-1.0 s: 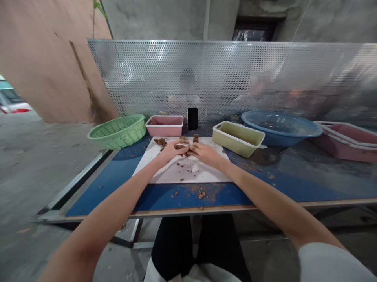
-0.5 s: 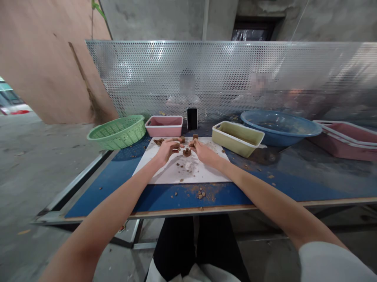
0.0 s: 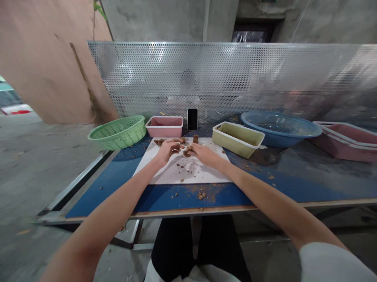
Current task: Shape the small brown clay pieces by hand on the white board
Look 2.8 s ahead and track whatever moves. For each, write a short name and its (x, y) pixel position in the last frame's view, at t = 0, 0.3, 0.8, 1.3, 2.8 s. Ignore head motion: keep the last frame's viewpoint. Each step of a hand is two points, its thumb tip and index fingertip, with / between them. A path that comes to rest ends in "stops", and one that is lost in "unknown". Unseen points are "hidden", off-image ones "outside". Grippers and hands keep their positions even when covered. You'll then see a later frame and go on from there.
right hand: (188, 152)/(186, 152) (189, 151)/(186, 152) (189, 150)/(189, 152) (190, 149)/(186, 145) (192, 149)/(189, 145)

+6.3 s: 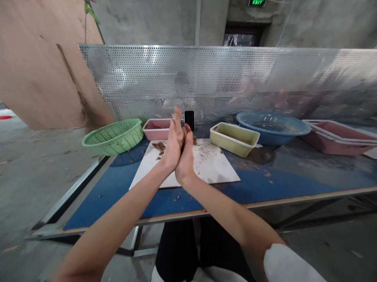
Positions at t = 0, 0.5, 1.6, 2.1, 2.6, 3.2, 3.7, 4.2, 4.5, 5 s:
rolled brown clay piece: hidden (197, 134) (190, 159) (186, 158) (184, 158) (184, 160) (183, 158) stops

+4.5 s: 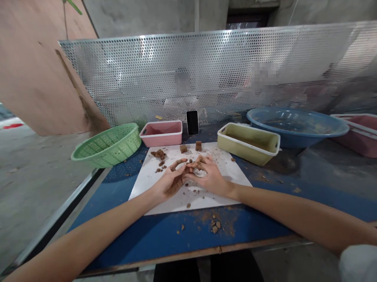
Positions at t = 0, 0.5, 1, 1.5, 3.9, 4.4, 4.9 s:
left hand: (187, 166)/(186, 160) (187, 165)/(187, 159) (181, 161)/(192, 165) (182, 163)/(192, 167) unknown
right hand: (185, 174)/(187, 169) (186, 174)/(186, 168) (234, 138)/(232, 140) unknown

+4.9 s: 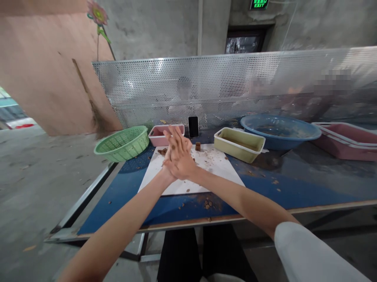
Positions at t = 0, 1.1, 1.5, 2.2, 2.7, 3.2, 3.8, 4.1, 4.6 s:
rolled brown clay piece: hidden (196, 131) (189, 158) (187, 157) stops
left hand: (173, 140)/(185, 136) (193, 145)/(191, 136) (187, 151)/(191, 151) (186, 152)/(188, 149) stops
right hand: (162, 153)/(170, 126) (193, 130)/(189, 124) (185, 160)/(184, 153) (186, 158)/(186, 153) (185, 158)/(186, 156) (186, 158)/(186, 154) (186, 158)/(184, 154) stops

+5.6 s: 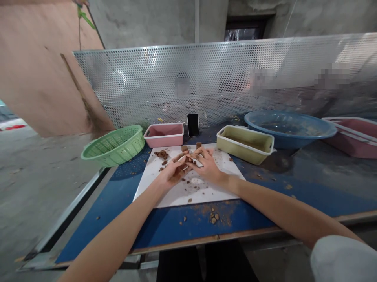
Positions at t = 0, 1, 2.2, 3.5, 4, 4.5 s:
right hand: (187, 162)/(185, 157) (187, 162)/(184, 158) (187, 162)/(185, 157) (192, 154)/(190, 152) (193, 155)/(194, 160) (192, 157)/(194, 161)

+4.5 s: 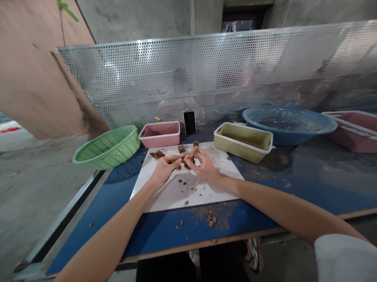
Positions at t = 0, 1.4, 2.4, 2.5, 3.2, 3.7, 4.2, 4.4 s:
left hand: (184, 159)/(184, 158) (186, 161)/(181, 153) (185, 164)/(182, 154) (184, 162)/(181, 154) (182, 159)/(182, 155) (183, 160)/(181, 155) (181, 157)/(178, 150) (182, 159)/(178, 150)
right hand: (188, 158)/(190, 163) (183, 164)/(179, 161) (182, 166)/(179, 161) (182, 166)/(179, 161) (182, 166)/(179, 161) (182, 166)/(180, 160) (185, 162)/(183, 158) (185, 162)/(184, 162)

